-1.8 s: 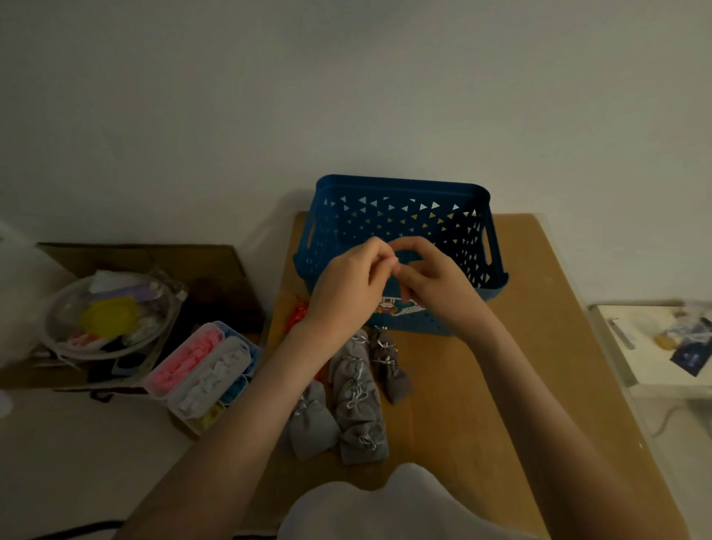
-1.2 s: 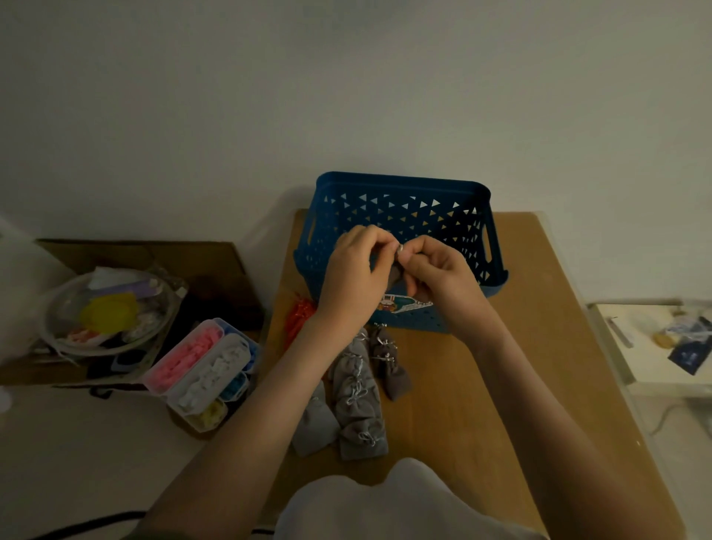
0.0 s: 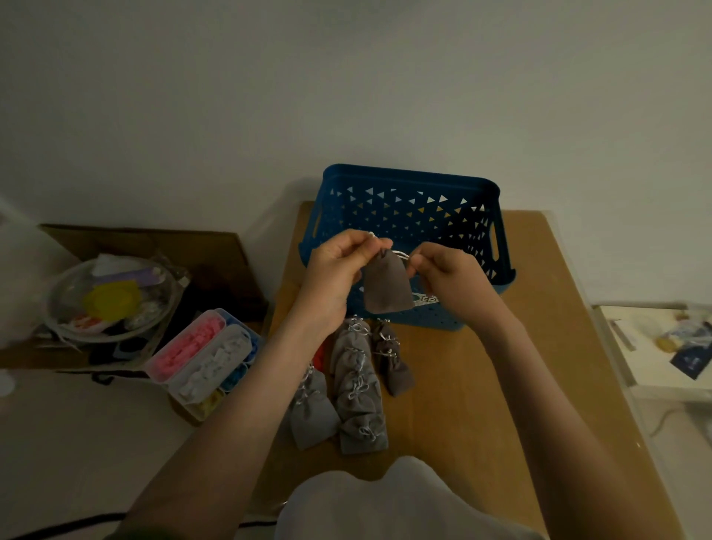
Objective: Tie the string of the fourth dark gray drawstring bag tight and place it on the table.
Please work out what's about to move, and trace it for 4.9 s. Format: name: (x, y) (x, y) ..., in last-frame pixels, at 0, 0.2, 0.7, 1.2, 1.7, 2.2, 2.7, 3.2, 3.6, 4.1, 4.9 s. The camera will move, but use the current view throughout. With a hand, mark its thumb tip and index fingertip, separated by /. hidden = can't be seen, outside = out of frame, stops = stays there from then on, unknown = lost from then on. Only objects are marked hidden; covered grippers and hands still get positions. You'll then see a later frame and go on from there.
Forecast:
left hand: (378, 239)/(386, 243) (384, 240)/(396, 251) (385, 240)/(388, 248) (374, 233)/(375, 232) (381, 243)/(384, 244) (386, 242)/(385, 242) (386, 244)/(390, 245) (384, 242)/(389, 241) (387, 229)/(391, 225) (390, 230)/(403, 228) (392, 257)/(395, 255)
right hand: (415, 254)/(409, 274) (417, 248)/(411, 271) (402, 244)/(395, 259) (396, 243)/(387, 249) (391, 249)/(393, 252) (401, 239)/(388, 251) (400, 242)/(396, 248) (390, 248)/(387, 252) (398, 239)/(397, 247) (401, 238)/(397, 249) (406, 247)/(401, 262)

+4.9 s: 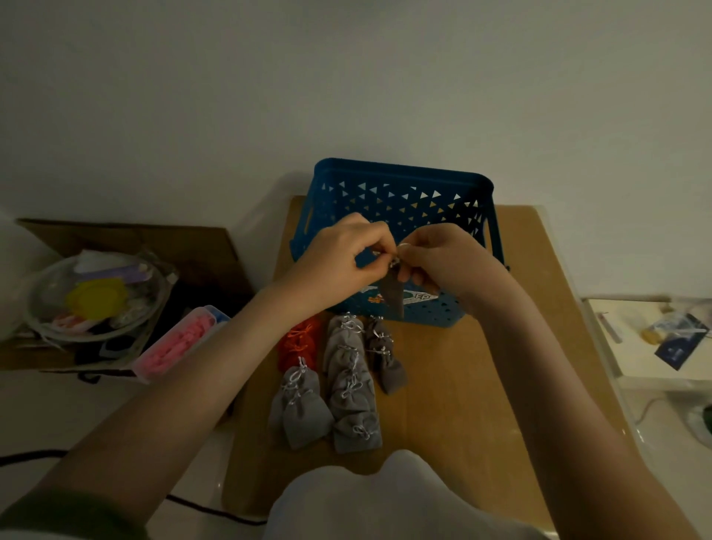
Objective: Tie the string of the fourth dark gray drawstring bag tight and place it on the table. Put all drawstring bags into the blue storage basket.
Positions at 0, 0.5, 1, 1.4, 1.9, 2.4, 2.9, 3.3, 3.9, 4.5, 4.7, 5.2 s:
dark gray drawstring bag: (392, 289) (381, 281) (386, 280) (385, 288) (387, 281) (389, 275) (384, 278) (398, 362) (397, 370) (423, 364) (421, 357) (417, 350)
bunch of dark gray drawstring bags: (384, 357) (384, 357) (384, 357) (384, 357) (384, 357) (384, 357) (384, 357) (384, 357) (387, 352) (407, 351) (402, 343) (404, 322)
left hand: (387, 256)/(389, 255) (382, 249)/(383, 242) (391, 243)/(387, 237) (388, 243)/(374, 230) (381, 238)/(378, 237) (371, 243)/(369, 252) (366, 234)/(365, 267) (353, 346)/(362, 333) (382, 324)/(378, 328) (363, 321)/(362, 320) (387, 328)/(391, 331) (400, 314)/(411, 312)
right hand: (401, 247)/(395, 262) (402, 235)/(391, 253) (393, 242)/(392, 245) (393, 246)/(388, 258) (396, 241)/(390, 253) (398, 246)/(393, 257) (390, 270)/(382, 260) (403, 350)/(389, 345) (393, 381)/(395, 353) (413, 365)/(413, 369) (411, 357)/(412, 364) (409, 350)/(410, 354)

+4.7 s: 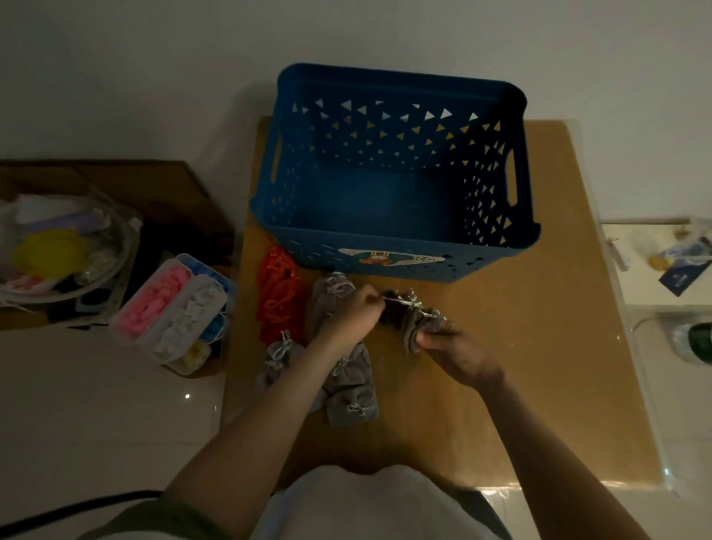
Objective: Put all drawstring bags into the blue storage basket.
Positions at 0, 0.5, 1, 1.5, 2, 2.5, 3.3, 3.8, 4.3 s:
dark gray drawstring bag: (423, 333) (416, 320) (440, 266) (383, 196) (353, 161) (335, 187) (325, 180) (328, 186) (328, 186)
bunch of dark gray drawstring bags: (400, 313) (403, 293) (370, 248) (366, 188) (338, 151) (328, 180) (325, 174) (329, 179) (329, 179)
large bunch of light gray drawstring bags: (348, 370) (348, 370) (348, 370) (348, 370) (348, 370) (348, 370) (348, 370) (348, 340) (349, 340)
left hand: (383, 296)/(388, 297) (399, 290)/(412, 286) (353, 250)/(369, 233) (363, 189)/(385, 179) (294, 131)/(274, 115) (285, 141)/(283, 139) (242, 201)/(253, 207) (309, 328)/(315, 311) (317, 329)/(316, 304)
right hand: (411, 337)/(412, 342) (409, 334)/(410, 334) (425, 292)/(406, 292) (375, 202)/(377, 194) (342, 155)/(330, 147) (333, 191)/(337, 183) (310, 181)/(316, 196) (330, 381)/(337, 332) (354, 386)/(361, 352)

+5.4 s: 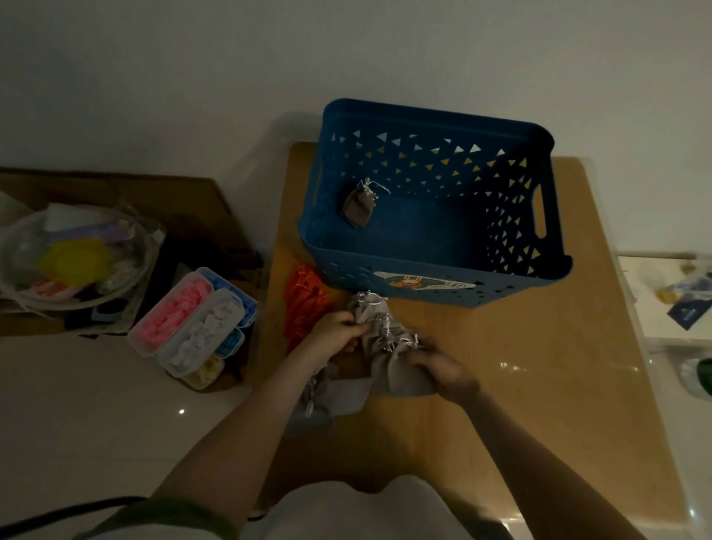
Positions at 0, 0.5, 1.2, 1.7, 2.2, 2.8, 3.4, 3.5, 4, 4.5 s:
large bunch of light gray drawstring bags: (389, 347) (399, 323) (365, 232) (413, 186) (403, 229) (396, 222) stops
small bunch of gray drawstring bags: (328, 401) (328, 401) (328, 401) (328, 401) (328, 401) (328, 401) (328, 401) (328, 401) (331, 393) (337, 378)
left hand: (370, 325)/(369, 326) (374, 297)/(383, 297) (373, 267)/(361, 210) (356, 159)/(333, 141) (382, 197)/(383, 197) (387, 192)/(376, 199) (312, 309)/(317, 304) (299, 349)/(304, 343) (322, 404)/(317, 391) (344, 386)/(334, 360)
right hand: (399, 357)/(393, 338) (404, 339)/(408, 310) (369, 270)/(364, 233) (418, 183)/(419, 171) (402, 227)/(417, 215) (393, 224)/(410, 209) (374, 282)/(371, 291) (352, 324)/(344, 323) (354, 400)/(353, 390) (346, 400)/(337, 386)

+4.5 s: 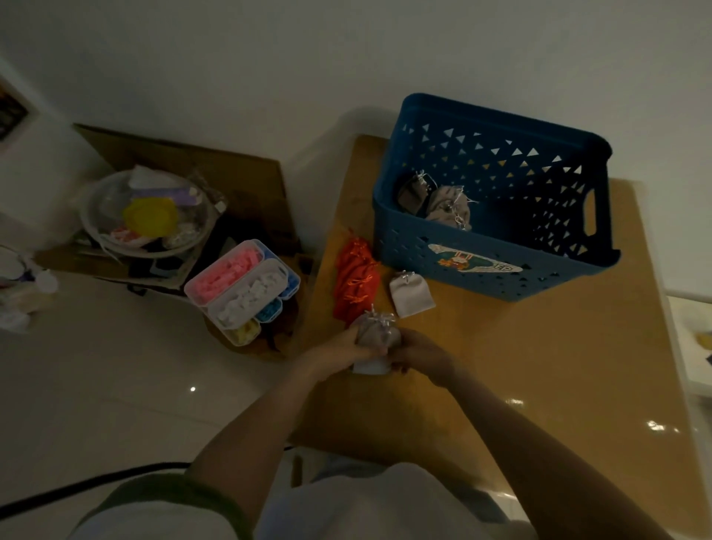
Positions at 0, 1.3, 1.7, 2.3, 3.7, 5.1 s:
small bunch of gray drawstring bags: (376, 343) (381, 330) (348, 289) (443, 165) (438, 240) (438, 240)
light gray drawstring bag: (411, 295) (394, 293) (402, 297) (459, 167) hidden hidden
red drawstring bag: hidden hidden (310, 284) (415, 139) (429, 219) (489, 215)
left hand: (388, 343)/(377, 324) (377, 324)/(375, 317) (348, 286)/(345, 273) (429, 143)/(428, 130) (413, 188)/(425, 188) (445, 180)/(460, 188)
right hand: (385, 358)/(379, 346) (396, 288)/(404, 288) (394, 290)/(388, 276) (441, 165)/(442, 149) (441, 203)/(442, 203) (491, 214)/(492, 206)

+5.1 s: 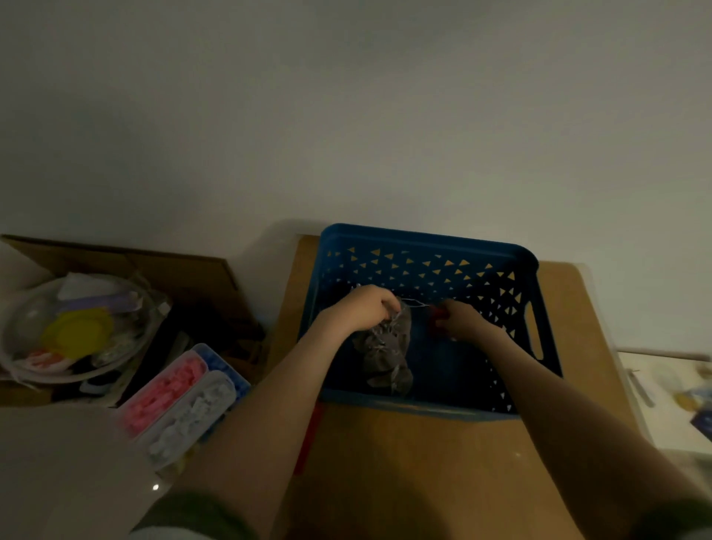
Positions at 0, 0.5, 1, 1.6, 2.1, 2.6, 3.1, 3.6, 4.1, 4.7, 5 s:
red drawstring bag: (439, 317) (424, 311) (441, 316) (441, 316) (441, 316) (441, 316) (441, 316) hidden hidden hidden hidden
bunch of red drawstring bags: (310, 435) (310, 435) (310, 435) (296, 410) (297, 409) (291, 401) (258, 389) (346, 281) (428, 309) (444, 316) (446, 314)
left hand: (380, 304)/(398, 309) (380, 306)/(397, 311) (317, 302)/(336, 292) (295, 446)/(283, 369) (303, 433)/(289, 385) (297, 421)/(281, 378) (256, 411)/(266, 382) (356, 302)/(362, 270) (435, 304)/(429, 316) (437, 322)/(440, 320) (434, 313)/(423, 306)
right hand: (439, 322)/(440, 310) (424, 318)/(452, 300) (368, 302)/(370, 307) (291, 457)/(315, 418) (292, 438)/(304, 399) (295, 409)/(295, 385) (244, 406)/(259, 385) (350, 309)/(341, 274) (436, 312)/(440, 306) (451, 300)/(443, 299) (461, 287)/(447, 297)

